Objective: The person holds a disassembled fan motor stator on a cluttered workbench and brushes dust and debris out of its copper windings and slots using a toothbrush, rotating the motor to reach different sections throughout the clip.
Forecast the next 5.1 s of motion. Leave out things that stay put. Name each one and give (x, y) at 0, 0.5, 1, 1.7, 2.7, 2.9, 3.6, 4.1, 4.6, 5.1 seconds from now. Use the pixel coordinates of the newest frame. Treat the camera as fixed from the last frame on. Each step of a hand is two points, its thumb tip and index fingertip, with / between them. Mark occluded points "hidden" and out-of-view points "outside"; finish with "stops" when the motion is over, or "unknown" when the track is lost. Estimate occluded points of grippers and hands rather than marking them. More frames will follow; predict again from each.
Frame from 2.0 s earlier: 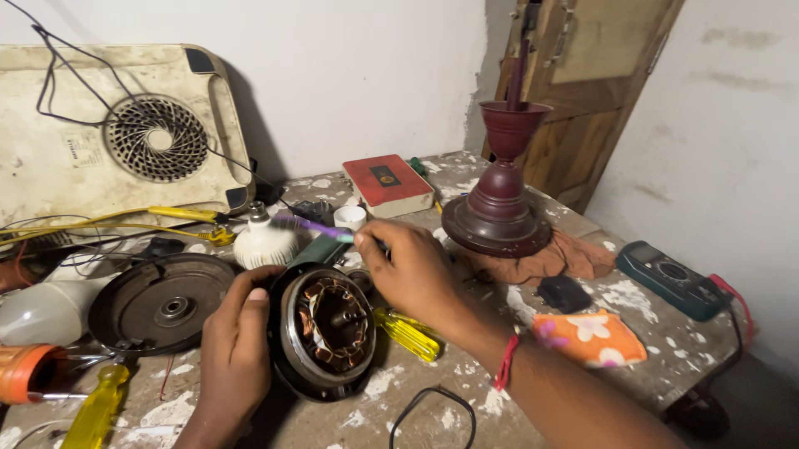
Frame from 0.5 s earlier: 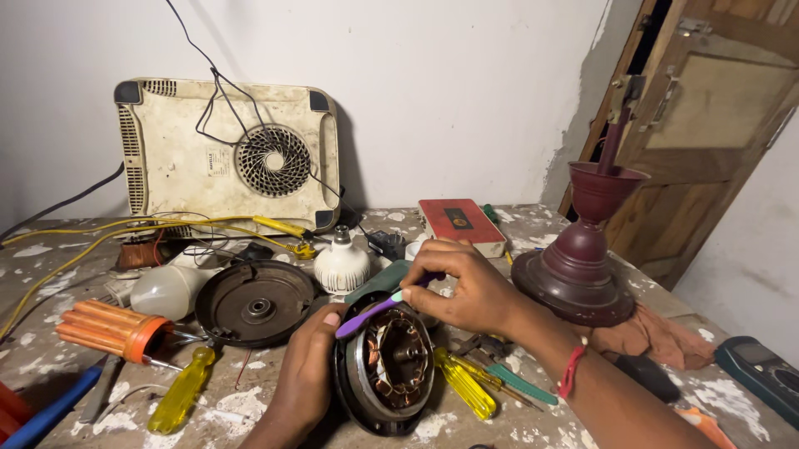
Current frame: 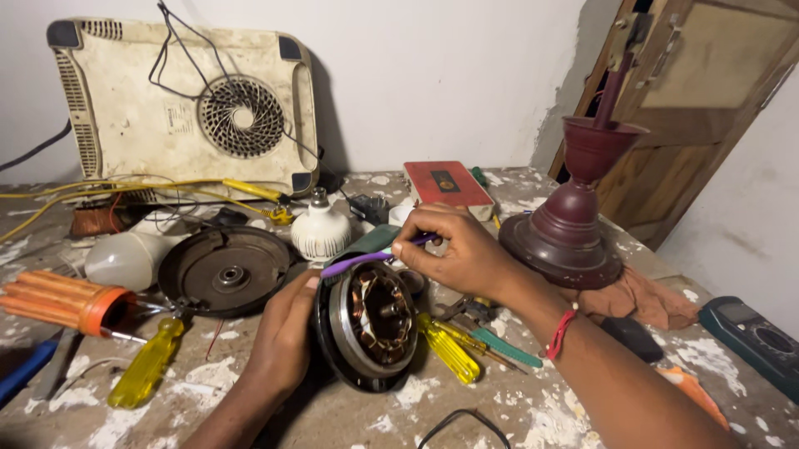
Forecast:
purple toothbrush: (381, 254) (391, 249) (398, 247) (398, 257) (403, 265) (406, 255) (408, 248) (404, 252) (408, 246) (407, 255)
left hand: (311, 281)/(342, 278) (319, 284)/(337, 250) (323, 287)/(342, 246) stops
right hand: (396, 251)/(406, 248) (406, 249)/(415, 249) (413, 248)/(422, 248) (414, 258)/(423, 250) (418, 263)/(429, 255) (422, 258)/(431, 250) (424, 252)/(434, 246) (421, 256)/(432, 247) (424, 249)/(435, 244) (422, 258)/(431, 250)

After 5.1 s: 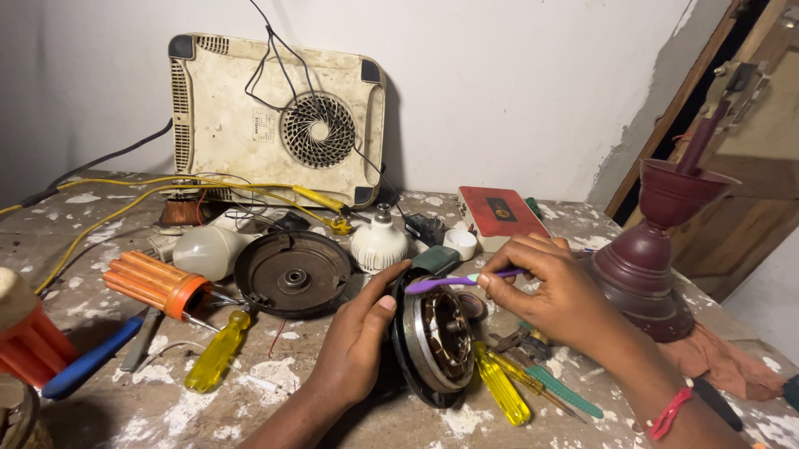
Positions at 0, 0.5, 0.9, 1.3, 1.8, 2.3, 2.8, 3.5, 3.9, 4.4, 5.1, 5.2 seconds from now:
purple toothbrush: (467, 281) (464, 293) (467, 278) (465, 305) (464, 306) (462, 297) (462, 288) (461, 274) (460, 292) (461, 294) (461, 285) (461, 283)
left hand: (386, 300)/(404, 262) (386, 303)/(405, 263) (386, 305)/(405, 265) (386, 301)/(404, 264) (386, 298)/(404, 264) (385, 298)/(404, 264) (385, 296)/(405, 264) (384, 306)/(389, 270) stops
right hand: (484, 286)/(492, 279) (480, 296)/(488, 291) (485, 284)/(493, 278) (482, 303)/(491, 297) (480, 306)/(489, 296) (482, 302)/(491, 291) (481, 294)/(491, 287) (477, 284)/(492, 282) (481, 294)/(489, 290) (479, 297)/(489, 293) (481, 286)/(493, 287) (478, 286)/(491, 286)

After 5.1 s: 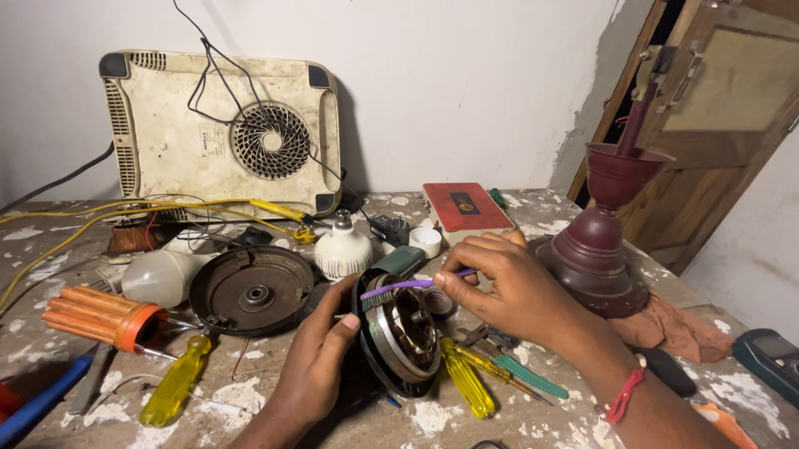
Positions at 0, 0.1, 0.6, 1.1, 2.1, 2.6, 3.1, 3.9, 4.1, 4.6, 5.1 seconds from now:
round fan motor with copper windings: (397, 332) (397, 332) (400, 330) (403, 329) (402, 321) (392, 318) (399, 313) (397, 316) (399, 312) (392, 314) (387, 312)
purple toothbrush: (423, 283) (423, 282) (429, 287) (469, 330) (433, 269) (441, 279) (446, 275) (446, 279) (437, 264) (438, 270) (423, 276)
left hand: (352, 319)/(357, 279) (350, 318)/(357, 278) (355, 315)/(357, 275) (359, 316)/(362, 276) (360, 310)/(356, 271) (391, 340)/(358, 270) (373, 337)/(360, 263) (365, 343)/(354, 261) (398, 351)/(351, 265) (405, 361)/(348, 262) (395, 353)/(338, 264)
right hand: (441, 282)/(454, 282) (439, 282)/(453, 281) (444, 288)/(454, 282) (453, 302)/(472, 302) (441, 270)/(448, 270) (448, 275)/(460, 267) (457, 269)/(465, 258) (457, 271)/(468, 261) (455, 262)/(461, 242) (453, 269)/(465, 258) (442, 278)/(452, 262)

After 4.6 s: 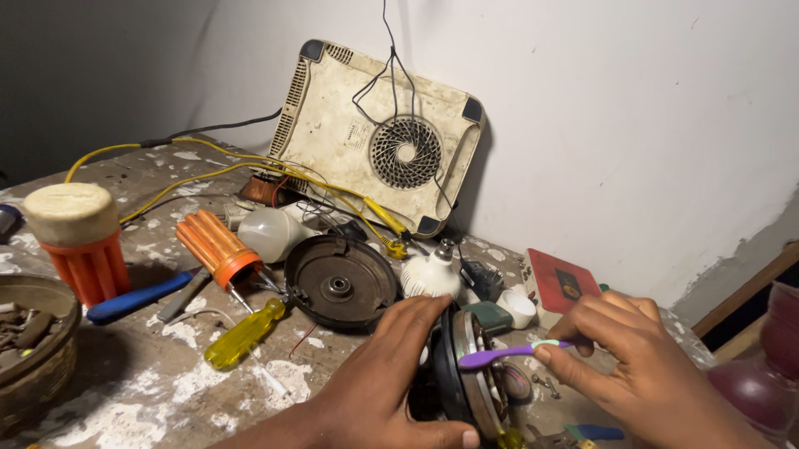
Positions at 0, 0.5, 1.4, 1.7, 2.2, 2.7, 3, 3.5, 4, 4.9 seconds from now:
purple toothbrush: (526, 349) (512, 348) (505, 343) (506, 355) (508, 359) (520, 377) (519, 376) (516, 380) (528, 405) (521, 388)
left hand: (465, 435)/(439, 297) (454, 419)/(428, 295) (440, 425)/(420, 297) (441, 426)/(422, 297) (445, 427)/(423, 295) (456, 425)/(427, 292) stops
right hand: (546, 356)/(562, 350) (534, 361)/(550, 348) (524, 357)/(545, 347) (527, 368)/(543, 354) (528, 371)/(542, 354) (534, 393)/(558, 387) (531, 390)/(552, 383) (531, 396)/(556, 388) (542, 416)/(568, 407) (536, 401)/(559, 395)

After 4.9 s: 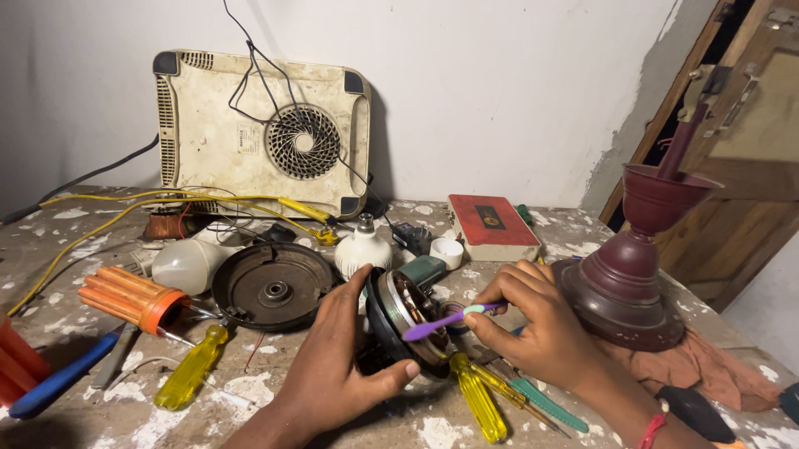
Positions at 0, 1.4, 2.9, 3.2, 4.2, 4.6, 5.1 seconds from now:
purple toothbrush: (458, 316) (478, 332) (461, 324) (445, 302) (442, 290) stops
right hand: (472, 320)/(488, 309) (491, 341)/(507, 319) (471, 329)/(490, 313) (457, 311)/(480, 301) (454, 303)/(477, 290) stops

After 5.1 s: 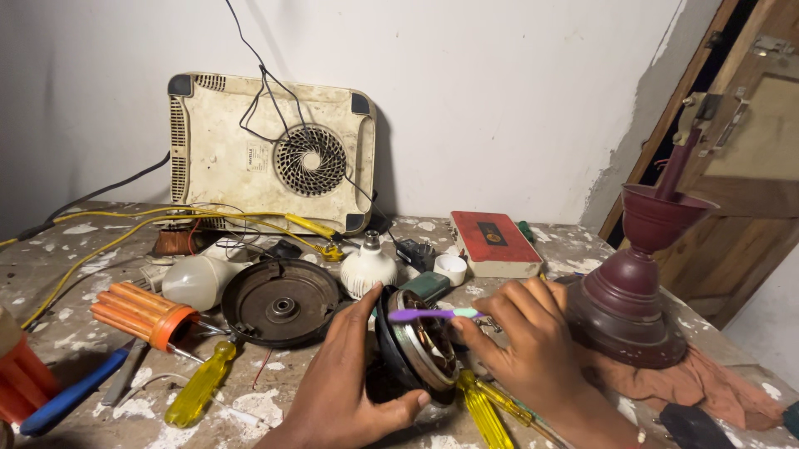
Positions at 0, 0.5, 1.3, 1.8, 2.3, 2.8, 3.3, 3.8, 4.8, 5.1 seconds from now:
purple toothbrush: (449, 313) (451, 318) (445, 311) (459, 301) (460, 303) (457, 303) (453, 304) (448, 306) (463, 289) (448, 299)
left hand: (420, 398)/(369, 286) (420, 399)/(370, 287) (412, 398)/(365, 286) (417, 394)/(372, 283) (408, 371)/(376, 284) (410, 370)/(377, 282) (407, 367)/(374, 281) (403, 367)/(369, 283) (406, 341)/(373, 285) (398, 341)/(375, 287)
right hand: (457, 324)/(481, 312) (457, 328)/(483, 317) (459, 326)/(476, 313) (487, 320)/(480, 298) (490, 320)/(481, 299) (485, 321)/(477, 304) (483, 323)/(474, 306) (480, 329)/(469, 304) (469, 318)/(462, 325) (453, 326)/(445, 331)

